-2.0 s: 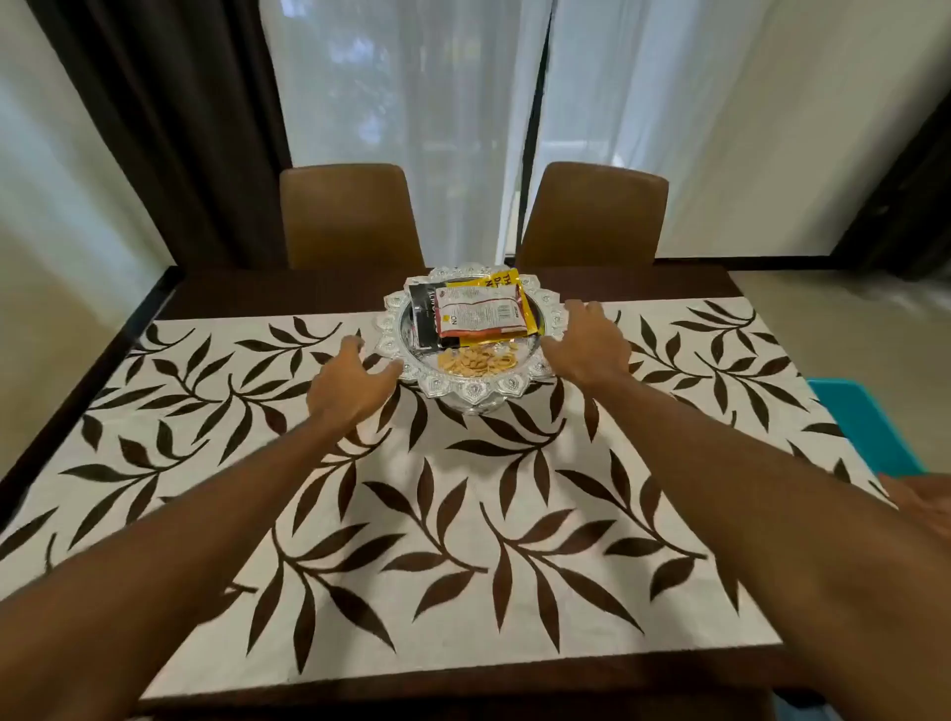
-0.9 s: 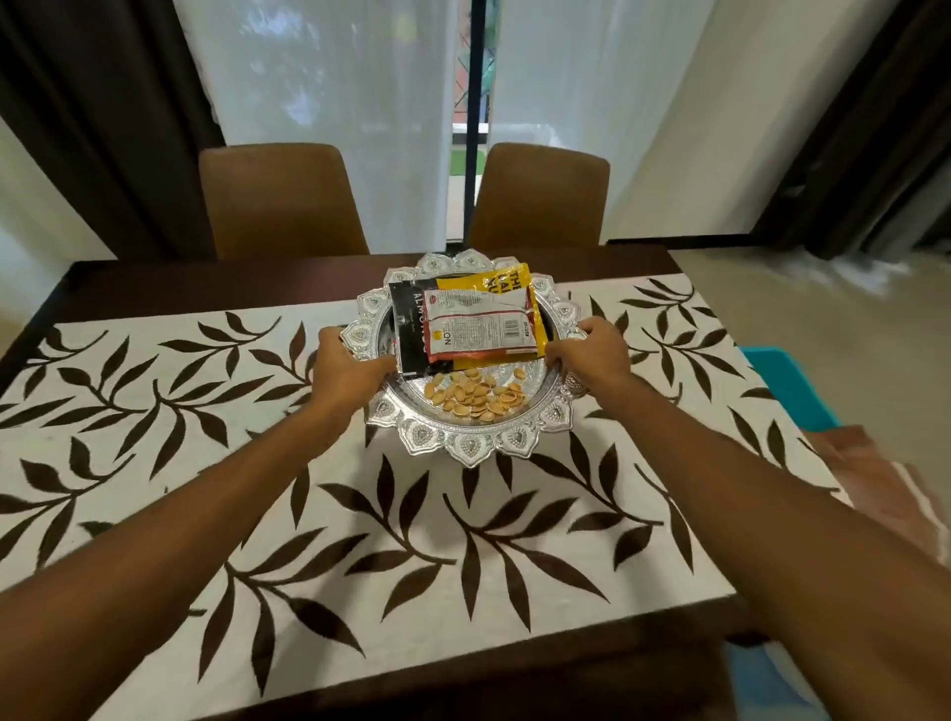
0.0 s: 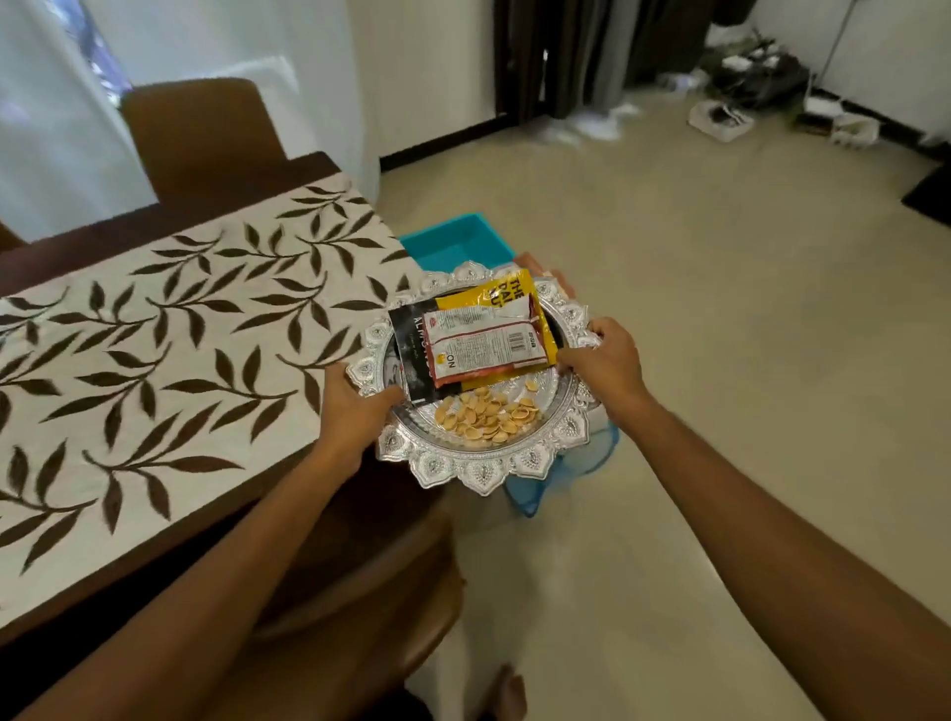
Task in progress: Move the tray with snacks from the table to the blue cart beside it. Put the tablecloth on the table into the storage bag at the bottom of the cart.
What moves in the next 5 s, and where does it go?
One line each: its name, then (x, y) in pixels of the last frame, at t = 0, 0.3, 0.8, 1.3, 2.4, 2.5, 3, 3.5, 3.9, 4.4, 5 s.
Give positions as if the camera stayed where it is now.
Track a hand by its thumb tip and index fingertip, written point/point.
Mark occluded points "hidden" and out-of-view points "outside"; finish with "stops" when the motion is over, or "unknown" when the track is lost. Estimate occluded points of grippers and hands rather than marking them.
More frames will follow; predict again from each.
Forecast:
silver tray with snacks: (475, 375) (578, 379) (626, 305) (649, 240) (472, 181) (455, 190) (435, 231) stops
leaf-patterned tablecloth: (178, 364) (178, 364) (178, 364) (178, 364) (178, 364) (178, 364) (178, 364) (178, 364) (178, 364) (178, 364) (273, 270)
left hand: (400, 394)/(365, 368) (512, 383)/(476, 363) (570, 321)/(540, 313) (606, 266)/(575, 267) (469, 220)/(451, 233) (458, 230)/(440, 243) (450, 267)/(435, 283) (463, 270)/(456, 279) (518, 309)/(514, 305) (521, 342)/(512, 338) (415, 375)/(381, 389)
right hand: (558, 364)/(572, 335) (654, 380)/(673, 361) (683, 306)/(696, 292) (686, 230)/(688, 218) (483, 156)/(477, 152) (462, 162)/(455, 162) (437, 208)/(426, 207) (447, 204)/(435, 200) (505, 225)/(497, 226) (512, 295)/(513, 300) (451, 355)/(415, 324)

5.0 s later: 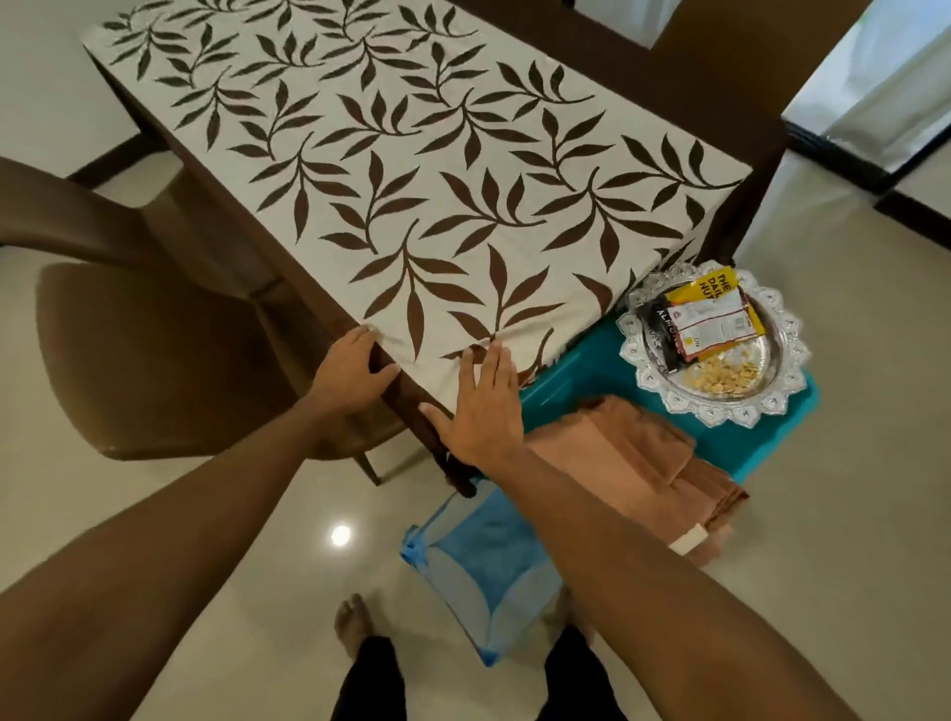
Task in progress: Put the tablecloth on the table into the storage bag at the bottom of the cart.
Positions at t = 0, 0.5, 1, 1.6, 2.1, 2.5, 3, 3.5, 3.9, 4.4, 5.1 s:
leaf-patterned tablecloth: (431, 156) (343, 125) (368, 128) (386, 120) (368, 123) (343, 107) (327, 104) (342, 121) (359, 134) (368, 136) (381, 141)
left hand: (398, 364)/(379, 333) (346, 371)/(355, 360) (316, 269)/(324, 230) (293, 234)/(313, 217) (231, 150)/(245, 133) (207, 119)/(212, 130) (215, 151)/(219, 157) (177, 101)/(184, 107) (258, 131)/(258, 140) (220, 99)/(218, 76) (298, 66)/(317, 51)
right hand: (425, 400)/(475, 346) (365, 293)/(409, 258) (360, 295)/(424, 252) (330, 188)/(383, 171) (306, 187)/(364, 175) (262, 142)/(323, 148) (231, 125)/(294, 134) (277, 147)/(293, 138) (275, 137)/(293, 128) (331, 107)/(376, 115) (306, 31)/(322, 42)

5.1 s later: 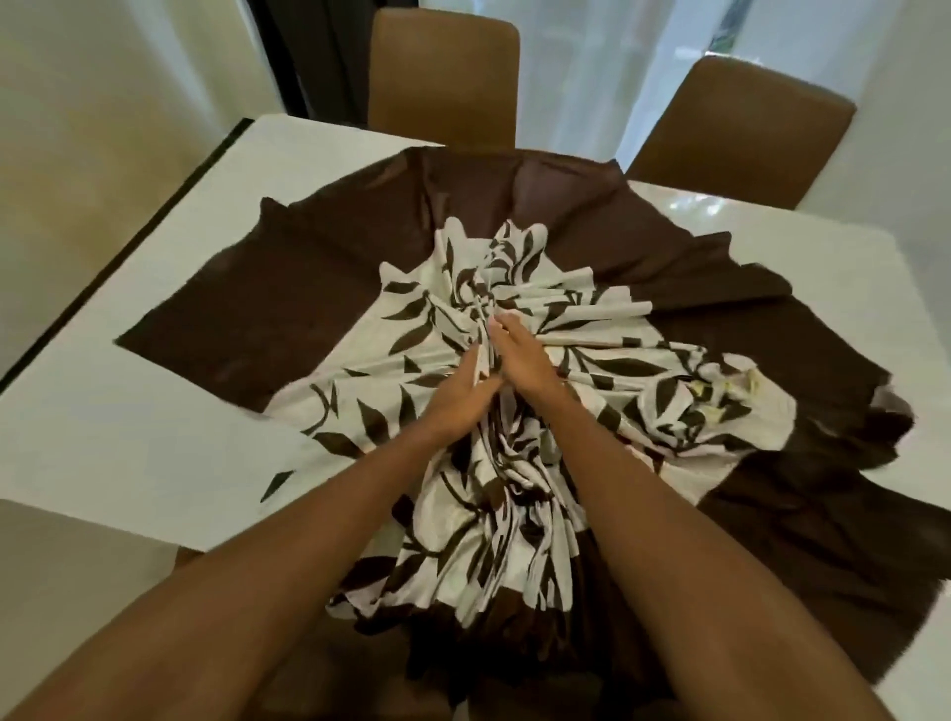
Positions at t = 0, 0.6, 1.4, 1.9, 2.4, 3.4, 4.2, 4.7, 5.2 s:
leaf-patterned tablecloth: (520, 379) (533, 395) (578, 290) (533, 358) (541, 359) (425, 354) (421, 470) (430, 463) (439, 483)
left hand: (506, 369)/(490, 334) (465, 386)/(517, 338) (521, 256)/(518, 222) (476, 340)/(441, 315) (547, 337)/(524, 308) (442, 207)/(449, 230) (410, 507)/(420, 371) (412, 491)/(413, 414) (414, 469)/(404, 443)
right hand: (490, 320)/(485, 319) (448, 524)/(524, 461) (654, 178)/(742, 126) (633, 384)/(620, 349) (546, 305)/(556, 303) (508, 373)/(489, 393) (482, 513)/(485, 418) (470, 479)/(450, 378) (462, 497)/(476, 438)

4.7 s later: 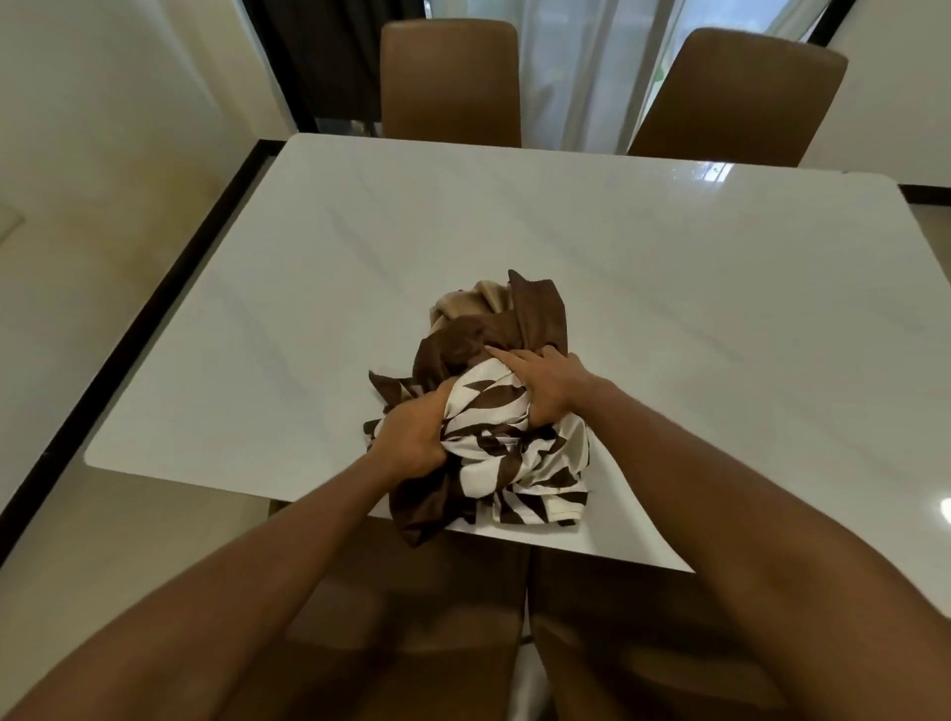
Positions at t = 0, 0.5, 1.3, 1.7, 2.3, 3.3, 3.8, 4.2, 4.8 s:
leaf-patterned tablecloth: (483, 416) (491, 434) (513, 448) (517, 446) (550, 492) outside outside (898, 663) (934, 666)
left hand: (472, 438)/(465, 376) (470, 423)/(458, 403) (495, 443)/(507, 382) (505, 438)/(509, 392) (550, 484)/(542, 411) outside outside/(910, 648) (922, 648)/(912, 638) (920, 668)/(918, 649)
right hand: (518, 427)/(492, 345) (512, 444)/(518, 396) (533, 442)/(532, 380) (513, 500)/(512, 382) (557, 472)/(563, 414) outside outside (939, 635)/(923, 648) outside/(895, 705)

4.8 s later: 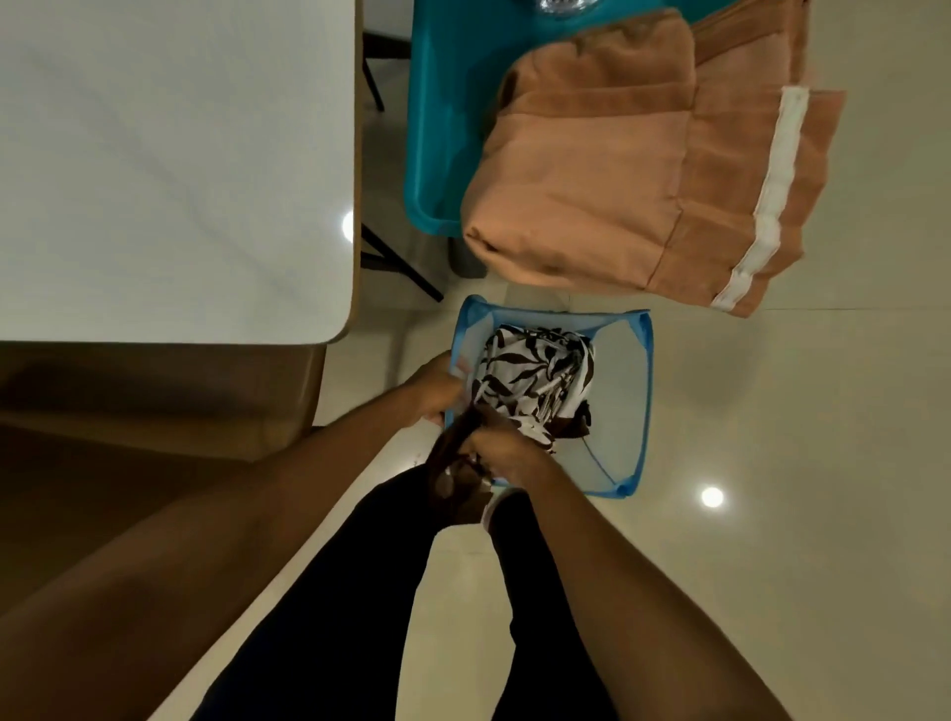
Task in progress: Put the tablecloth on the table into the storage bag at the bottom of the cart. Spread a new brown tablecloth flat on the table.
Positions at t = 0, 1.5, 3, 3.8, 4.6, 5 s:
light brown tablecloth with white stripe: (646, 164) (646, 164) outside outside outside outside
left hand: (456, 395)/(473, 374) (495, 337)/(492, 308) outside outside outside outside
right hand: (465, 453)/(453, 433) (545, 343)/(537, 317) outside (68, 211)/outside outside outside

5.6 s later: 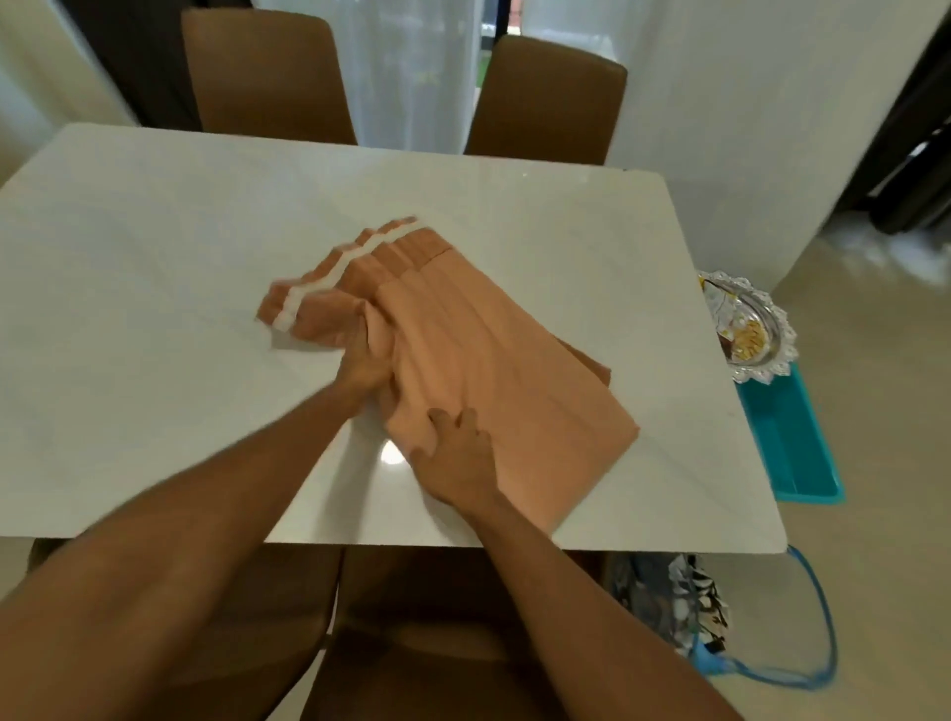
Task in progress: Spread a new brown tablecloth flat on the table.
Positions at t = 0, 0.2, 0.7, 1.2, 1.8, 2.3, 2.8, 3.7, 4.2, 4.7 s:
light brown tablecloth with white stripe: (468, 364) (497, 376) (507, 372) (522, 356) (473, 357) (385, 383) (389, 376) (393, 370) (392, 370) (374, 375)
left hand: (406, 344)/(376, 315) (422, 312)/(401, 273) (614, 495)/(585, 439) (516, 385)/(526, 391) (340, 383)/(332, 371) (196, 433)/(196, 407) (415, 403)/(398, 361) (549, 489)/(540, 477) (424, 374)/(430, 379) (101, 441)/(100, 432)
right hand: (417, 444)/(432, 415) (456, 432)/(452, 408) (616, 421)/(607, 410) (591, 427)/(586, 418) (463, 452)/(462, 412) (412, 467)/(439, 424) (442, 383)/(459, 355) (592, 459)/(583, 452) (520, 454)/(515, 440) (426, 451)/(435, 427)

